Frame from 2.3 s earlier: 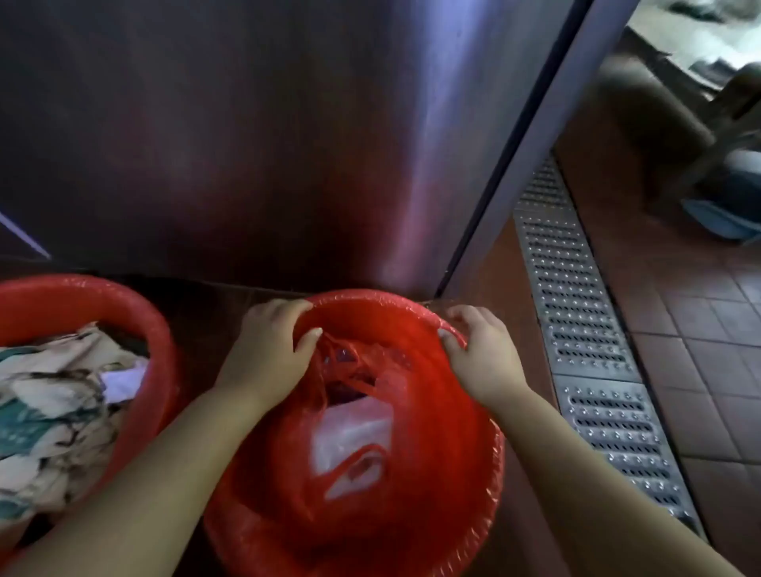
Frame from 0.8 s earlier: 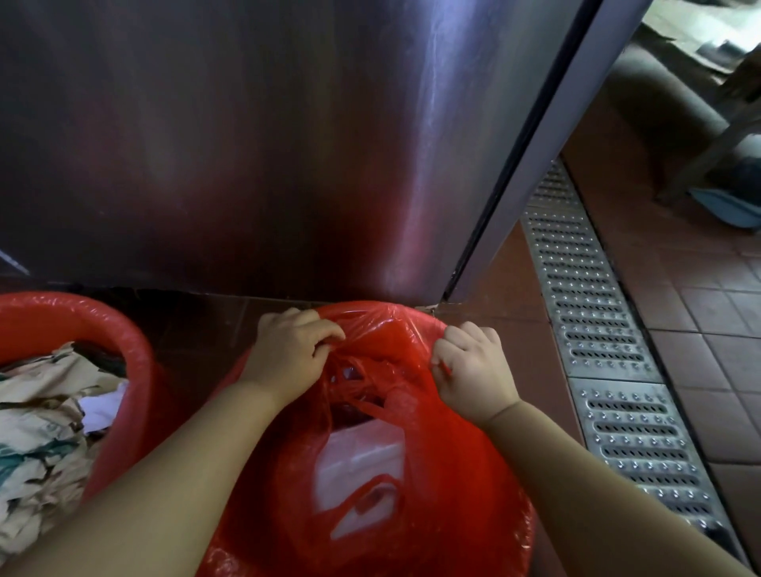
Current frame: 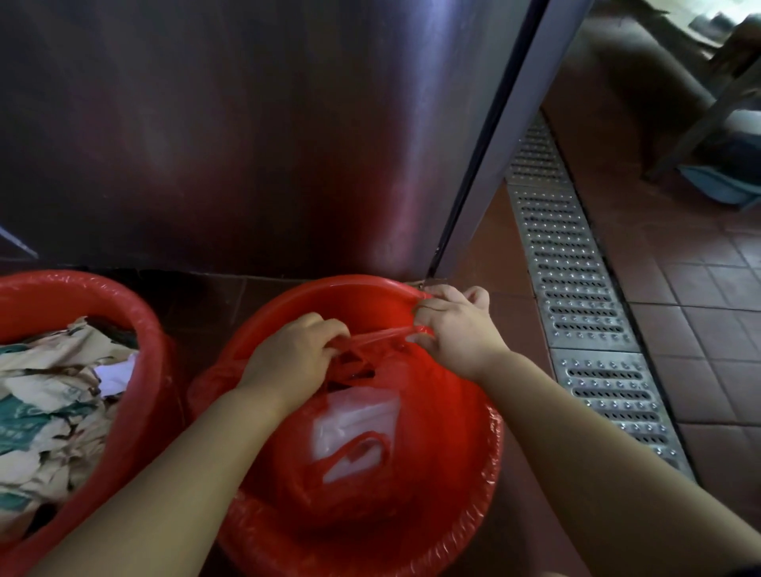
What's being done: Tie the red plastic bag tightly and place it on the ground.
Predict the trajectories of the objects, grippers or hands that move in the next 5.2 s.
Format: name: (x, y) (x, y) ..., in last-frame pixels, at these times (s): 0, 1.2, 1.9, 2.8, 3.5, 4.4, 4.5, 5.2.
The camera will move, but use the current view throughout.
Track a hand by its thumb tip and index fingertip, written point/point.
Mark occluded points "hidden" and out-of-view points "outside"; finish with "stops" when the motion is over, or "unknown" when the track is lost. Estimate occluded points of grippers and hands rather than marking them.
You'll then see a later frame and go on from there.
red plastic bag with white packaging: (354, 431) (356, 458) (358, 484) (380, 485) (367, 497) (360, 515) (360, 517) (365, 503)
left hand: (339, 346)/(351, 333) (223, 415)/(216, 395) (281, 460)/(283, 394) (280, 355)/(275, 396) (275, 348)/(261, 349) (359, 377)/(359, 349) (370, 380)/(350, 342) (383, 373)/(363, 375)
right hand: (409, 343)/(420, 333) (449, 430)/(434, 413) (418, 447)/(434, 341) (487, 319)/(498, 364) (478, 336)/(489, 344) (364, 379)/(349, 335) (362, 379)/(345, 372) (388, 358)/(378, 376)

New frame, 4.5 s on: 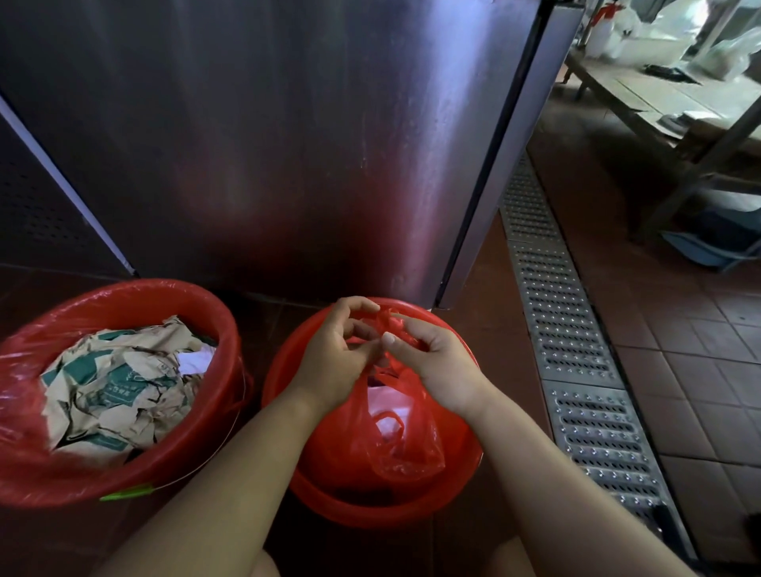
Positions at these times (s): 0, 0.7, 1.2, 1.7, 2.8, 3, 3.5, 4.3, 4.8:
left hand: (390, 339)/(381, 311) (397, 342)/(385, 340) (393, 352)/(383, 349) (386, 345)/(384, 347) (320, 341)/(328, 344) (345, 331)/(348, 338) (320, 338)/(318, 345) (356, 383)/(353, 380) (351, 373)/(344, 371)
right hand: (386, 334)/(375, 332) (401, 329)/(395, 333) (395, 339)/(392, 342) (402, 369)/(394, 364) (435, 358)/(435, 359) (423, 346)/(419, 350) (463, 373)/(459, 377) (430, 394)/(436, 390) (419, 367)/(426, 366)

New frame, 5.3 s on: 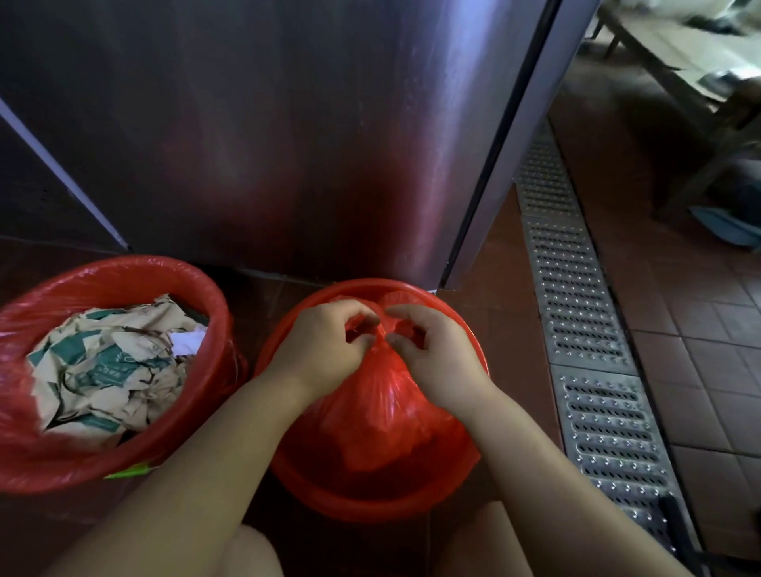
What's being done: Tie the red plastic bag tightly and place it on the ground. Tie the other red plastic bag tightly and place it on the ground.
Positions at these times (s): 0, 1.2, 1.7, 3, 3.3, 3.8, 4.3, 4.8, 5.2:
red plastic bag with white packaging: (378, 399) outside outside outside stops
red plastic bag with paper scraps: (109, 369) (109, 369) (109, 369) (109, 369) (109, 369) (109, 369) (28, 399) (0, 453) (23, 432)
red plastic bucket: (113, 375) (113, 375) (113, 375) (113, 375) (113, 375) (113, 375) (16, 401) outside outside
left hand: (373, 333)/(382, 314) outside outside outside outside outside outside outside (18, 332)/(34, 308)
right hand: (388, 334)/(384, 306) outside outside outside (29, 380)/(39, 377) (163, 325)/(174, 279) (203, 325)/(200, 279) (176, 343)/(193, 311) (143, 307)/(129, 283)

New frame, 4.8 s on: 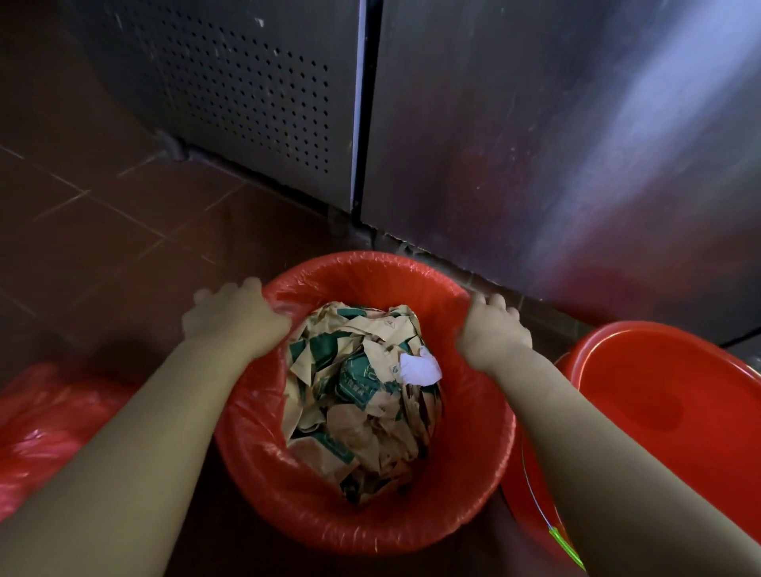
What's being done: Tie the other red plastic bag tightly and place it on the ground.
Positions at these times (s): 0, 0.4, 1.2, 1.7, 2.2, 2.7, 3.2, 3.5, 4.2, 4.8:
red plastic bag with paper scraps: (366, 399) (369, 397) (369, 399) (368, 395) (362, 406) (375, 392) (373, 386) (374, 354) (380, 367) (383, 365)
red plastic bucket: (366, 402) (366, 377) stops
left hand: (289, 306)/(254, 288) (320, 266)/(330, 247) (335, 304)/(334, 298) (314, 268)/(328, 238) (296, 297)/(285, 287) (261, 323)/(246, 312) (222, 359)/(194, 340) (203, 336)/(205, 348) (422, 315)/(405, 310) (416, 326)/(416, 314)
right hand: (464, 329)/(478, 300) (432, 280)/(416, 250) (423, 309)/(408, 305) (433, 285)/(417, 264) (383, 306)/(383, 285) (289, 472)/(293, 422) (257, 506)/(250, 461) (253, 429)/(253, 393) (491, 355)/(509, 327) (497, 350)/(495, 349)

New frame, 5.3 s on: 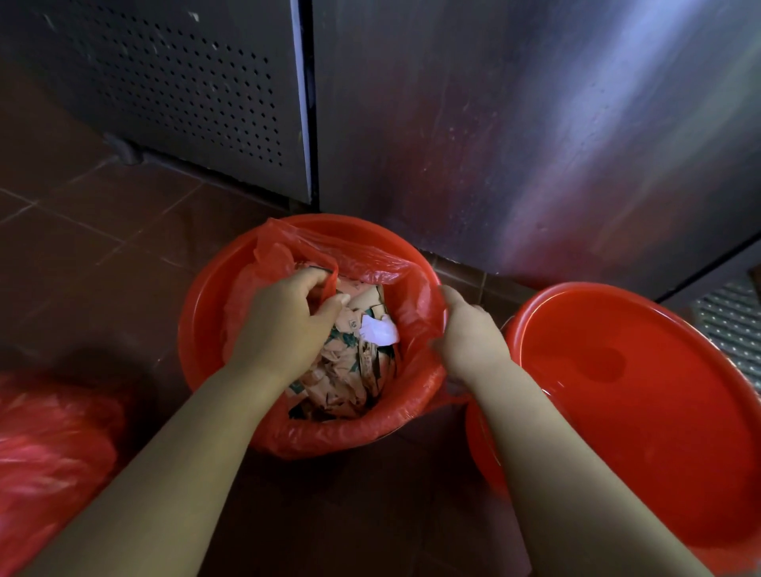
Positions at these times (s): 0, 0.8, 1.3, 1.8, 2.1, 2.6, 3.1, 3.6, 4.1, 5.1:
red plastic bag with paper scraps: (347, 347) (314, 317) (293, 298) (350, 334) (371, 340) (388, 346) (379, 359) (369, 358) (374, 355) (378, 350)
left hand: (346, 289)/(343, 280) (285, 145)/(289, 127) (273, 152)/(286, 117) (361, 218)/(363, 201) (399, 219)/(410, 228) (434, 238)/(442, 228) (423, 275)/(403, 264) (392, 257)/(380, 256) (390, 248)/(378, 256) (313, 268)/(319, 272)
right hand: (443, 335)/(438, 290) (397, 232)/(396, 193) (363, 210)/(386, 121) (397, 234)/(381, 205) (397, 225)/(401, 248) (437, 242)/(438, 238) (425, 254)/(430, 238) (401, 292)/(401, 250) (422, 258)/(422, 261) (498, 267)/(482, 285)

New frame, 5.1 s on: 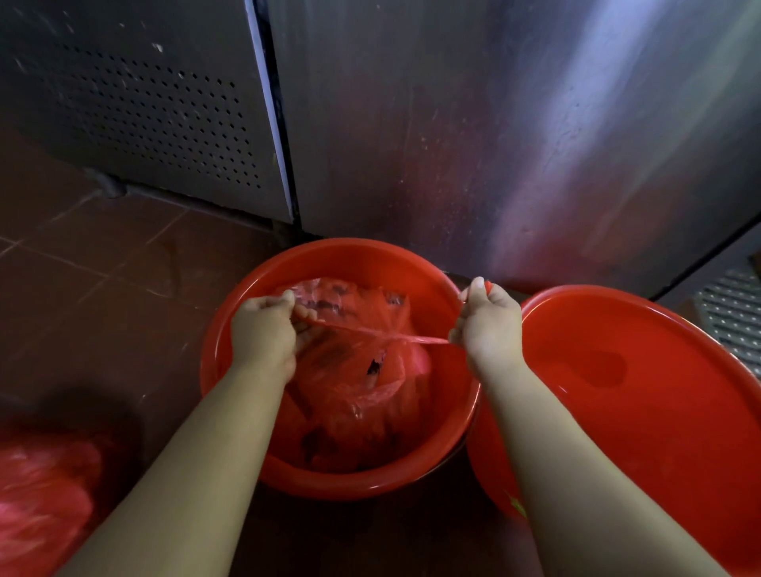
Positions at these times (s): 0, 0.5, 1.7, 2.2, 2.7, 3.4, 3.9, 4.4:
red plastic bag with paper scraps: (357, 375) (357, 372) (362, 377) (361, 377) (347, 397) (348, 386) (296, 255) outside
left hand: (285, 293)/(290, 297) (296, 262)/(301, 276) (283, 287)/(301, 303) (280, 275)/(292, 299) (344, 276)/(355, 301) (342, 284)/(334, 247) outside unknown
right hand: (478, 277)/(462, 298) (455, 267)/(428, 277) (428, 313)/(419, 307) (429, 309)/(421, 311) (354, 328)/(336, 315) (360, 244)/(370, 287) outside unknown

